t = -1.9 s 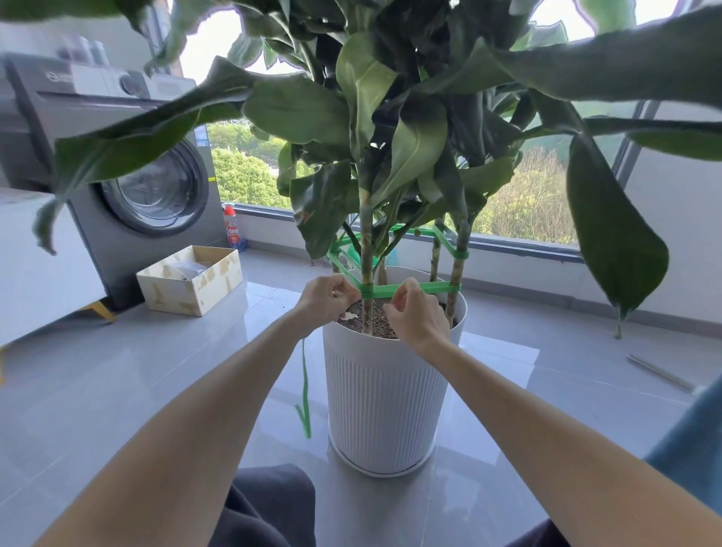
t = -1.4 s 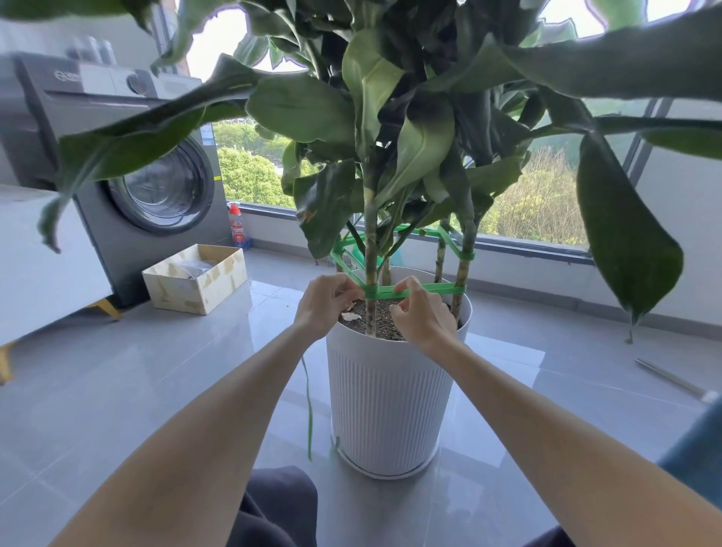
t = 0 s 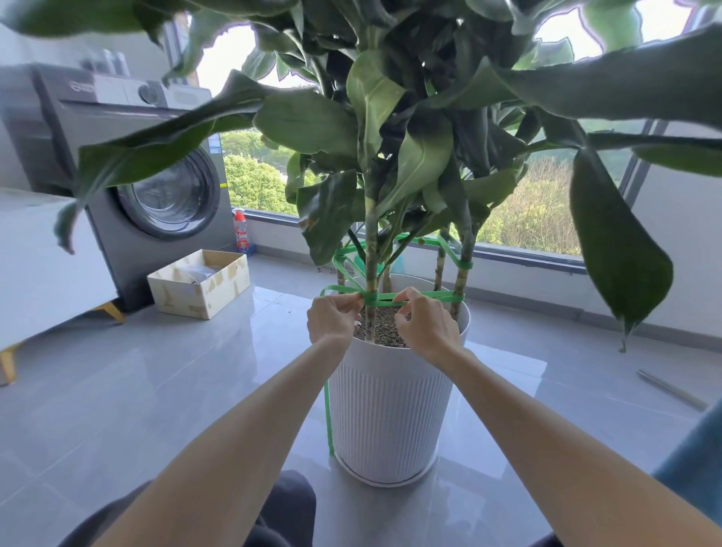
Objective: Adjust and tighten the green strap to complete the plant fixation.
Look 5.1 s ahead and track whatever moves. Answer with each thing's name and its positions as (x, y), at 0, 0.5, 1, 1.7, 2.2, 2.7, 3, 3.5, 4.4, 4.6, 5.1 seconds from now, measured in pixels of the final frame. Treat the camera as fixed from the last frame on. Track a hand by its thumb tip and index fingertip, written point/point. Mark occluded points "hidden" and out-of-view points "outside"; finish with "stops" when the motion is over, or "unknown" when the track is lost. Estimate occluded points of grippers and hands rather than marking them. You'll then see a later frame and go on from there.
green strap: (386, 299) (385, 299) (386, 299) (382, 300) (388, 298) (416, 294) (428, 295) (434, 296) (438, 298) (440, 297) (429, 296)
left hand: (364, 302)/(361, 295) (364, 305)/(362, 299) (365, 302)/(371, 294) (366, 301)/(368, 294) (365, 301)/(366, 295) (402, 301)/(406, 289) (413, 293)/(421, 276) (405, 290)/(419, 281) (421, 285)/(435, 289) (422, 284)/(433, 289) (404, 287)/(414, 284)
right hand: (404, 311)/(397, 296) (403, 311)/(396, 296) (406, 288)/(401, 285) (395, 284)/(381, 290) (417, 280)/(415, 293) (444, 290)/(435, 285) (453, 296)/(438, 277) (473, 288)/(476, 285) (462, 278)/(437, 273) (455, 276)/(455, 276) (457, 288)/(465, 288)

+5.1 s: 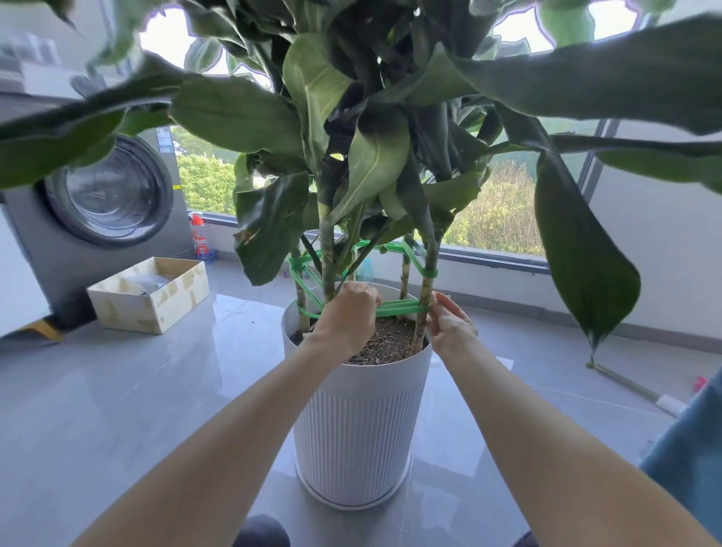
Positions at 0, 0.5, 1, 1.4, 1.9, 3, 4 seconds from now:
green strap: (394, 308) (393, 308) (392, 306) (394, 307) (394, 311) (378, 310) (387, 310)
left hand: (366, 299)/(377, 295) (352, 309)/(371, 311) (362, 305)/(369, 300) (358, 304)/(369, 313) (362, 306)/(376, 299) (336, 293)/(354, 290) (399, 329)/(390, 345)
right hand: (423, 297)/(431, 298) (426, 297)/(434, 298) (425, 297)/(430, 296) (427, 295)/(436, 299) (429, 301)/(440, 305) (423, 317)/(423, 334) (364, 392)/(366, 412)

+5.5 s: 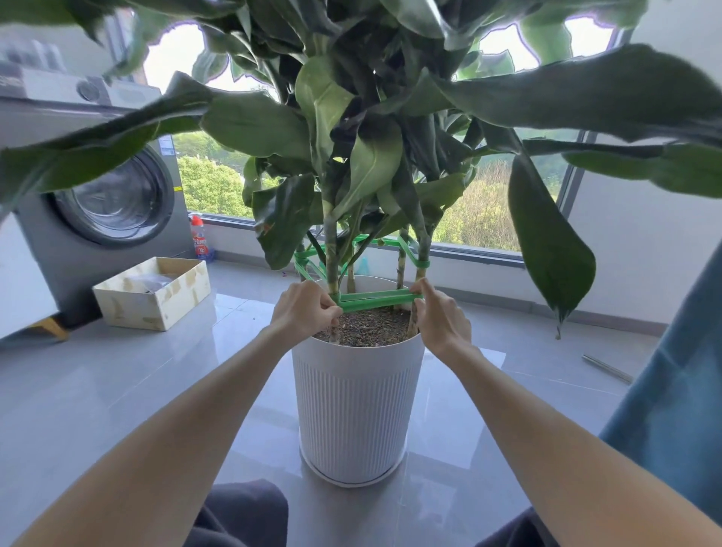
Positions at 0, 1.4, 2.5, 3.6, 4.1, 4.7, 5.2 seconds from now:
green strap: (372, 300) (348, 300) (347, 301) (351, 301) (350, 302) (357, 301) (369, 299)
left hand: (342, 309)/(338, 317) (336, 306)/(328, 313) (324, 301)/(322, 294) (327, 301)/(327, 299) stops
right hand: (423, 296)/(413, 286) (360, 304)/(359, 303) (363, 288)/(352, 292) (365, 279)/(352, 293) (363, 279)/(348, 296) (394, 282)/(394, 298) (424, 282)/(416, 286)

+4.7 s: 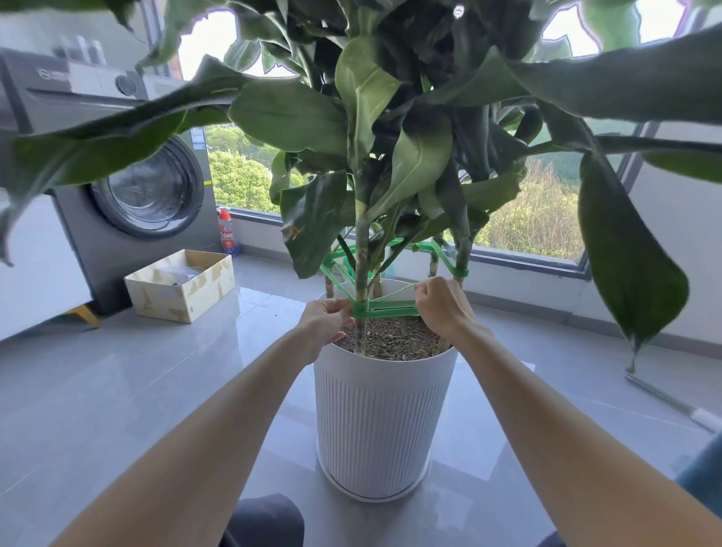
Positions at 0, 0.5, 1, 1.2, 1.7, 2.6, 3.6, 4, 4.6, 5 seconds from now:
green strap: (386, 309) (399, 307) stops
left hand: (355, 306)/(355, 303) (357, 305)/(357, 303) (360, 306)/(362, 307) (361, 306)/(361, 308) (363, 309)/(362, 311) (363, 310)/(366, 310) (355, 311)/(364, 303) (355, 312)/(365, 307) stops
right hand: (428, 290)/(427, 309) (461, 292)/(451, 295) (459, 286)/(426, 302) (449, 285)/(423, 305) (435, 290)/(423, 304) (436, 290)/(424, 296) (463, 303)/(459, 297) (461, 304)/(466, 300) (453, 310)/(466, 305) (447, 289)/(448, 285)

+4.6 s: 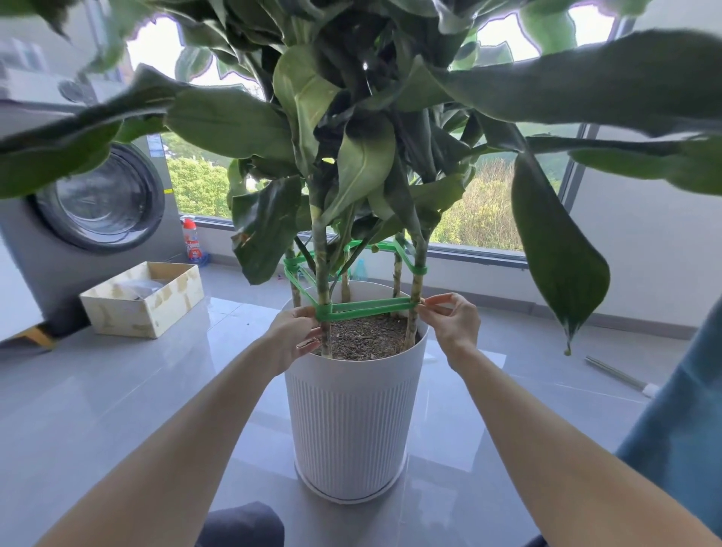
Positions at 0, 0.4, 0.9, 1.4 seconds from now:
green strap: (365, 308) (365, 309) (358, 310) (339, 315)
left hand: (319, 323)/(329, 312) (318, 323)/(331, 314) (318, 320)/(328, 315) (299, 328)/(315, 321)
right hand: (415, 307)/(428, 302) (408, 288)/(409, 284) (388, 302)/(385, 300) (334, 307)/(332, 302)

